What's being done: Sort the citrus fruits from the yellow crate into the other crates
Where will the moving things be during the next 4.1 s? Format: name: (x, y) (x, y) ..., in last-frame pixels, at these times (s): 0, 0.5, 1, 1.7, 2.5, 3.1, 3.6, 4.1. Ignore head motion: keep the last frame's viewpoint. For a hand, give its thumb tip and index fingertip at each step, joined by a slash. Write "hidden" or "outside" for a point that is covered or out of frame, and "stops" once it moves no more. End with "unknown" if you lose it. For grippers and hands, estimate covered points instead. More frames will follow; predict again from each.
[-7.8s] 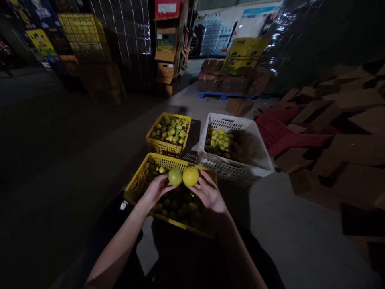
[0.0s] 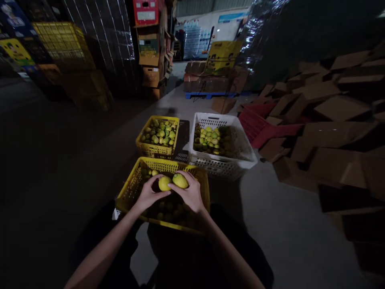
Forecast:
small yellow citrus fruit: (165, 184) (163, 183) (161, 180) (157, 175) (161, 176) stops
left hand: (169, 191)/(164, 177) (168, 192)/(164, 176) (165, 188)/(161, 173) (159, 178)/(158, 173) (165, 185)/(160, 169) (157, 178)/(159, 174) (159, 176)/(165, 182) (165, 188)/(158, 172)
right hand: (169, 183)/(175, 173) (167, 187)/(173, 176) (174, 190)/(174, 172) (178, 180)/(174, 175) (173, 185)/(179, 170) (180, 179)/(178, 172) (175, 178)/(172, 187) (173, 185)/(181, 169)

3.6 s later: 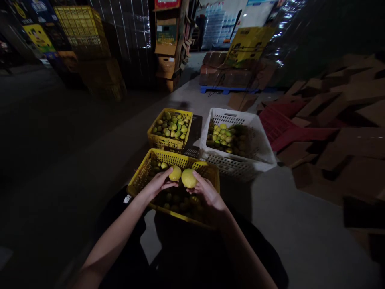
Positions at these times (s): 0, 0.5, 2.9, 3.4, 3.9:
yellow-green citrus fruit: (189, 178) (194, 171) (192, 181) (212, 181) (214, 182)
small yellow citrus fruit: (175, 173) (178, 170) (168, 170) (176, 226) hidden
left hand: (173, 168)/(178, 175) (181, 181)/(174, 164) (164, 162)/(172, 164) (186, 210)/(181, 210) (176, 151)/(175, 156)
right hand: (191, 172)/(186, 180) (188, 178)/(198, 163) (195, 169)/(188, 168) (214, 171)/(211, 172) (216, 172)/(213, 173)

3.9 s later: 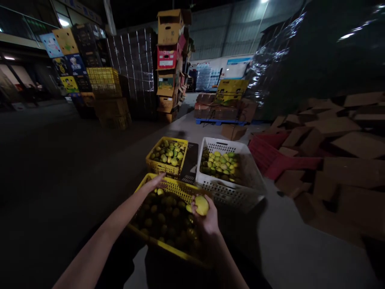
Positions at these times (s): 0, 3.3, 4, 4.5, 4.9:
yellow-green citrus fruit: (202, 206) (198, 195) (197, 198) (183, 189) (180, 193)
large green citrus fruit: hidden hidden hidden (162, 167) (160, 186)
left hand: (169, 175)/(169, 180) (156, 226)/(156, 223) unknown
right hand: (202, 195)/(200, 197) (200, 185)/(200, 186) (201, 193)/(199, 195) (189, 181)/(183, 184) (186, 189)/(181, 191)

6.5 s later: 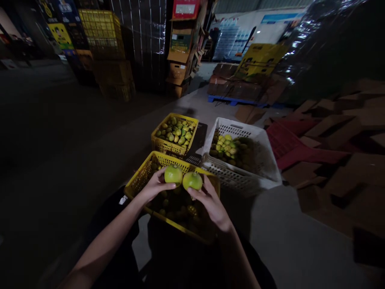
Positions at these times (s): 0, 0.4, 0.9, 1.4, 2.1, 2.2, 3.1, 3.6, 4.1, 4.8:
yellow-green citrus fruit: (192, 182) (196, 182) (196, 182) (195, 180) (166, 166) (165, 165) (172, 177) (170, 175) (166, 184) (165, 172)
large green citrus fruit: (173, 176) (175, 177) (175, 179) (167, 184) (175, 184) (185, 180) (189, 180) (191, 181) (193, 187) (189, 183)
left hand: (177, 185)/(177, 169) (177, 192)/(174, 166) (172, 174)/(180, 171) (165, 171)/(175, 168) (173, 169)/(166, 161) (175, 172)/(164, 159) (172, 167)/(177, 176) (167, 167)/(173, 170) (169, 168)/(176, 178) (161, 163)/(170, 166)
right hand: (188, 187)/(191, 177) (191, 196)/(196, 173) (200, 183)/(200, 174) (200, 175)/(197, 167) (172, 189)/(178, 173) (179, 185)/(189, 172) (195, 174)/(188, 175) (196, 172)/(193, 175) (204, 173)/(188, 175) (194, 174)/(186, 172)

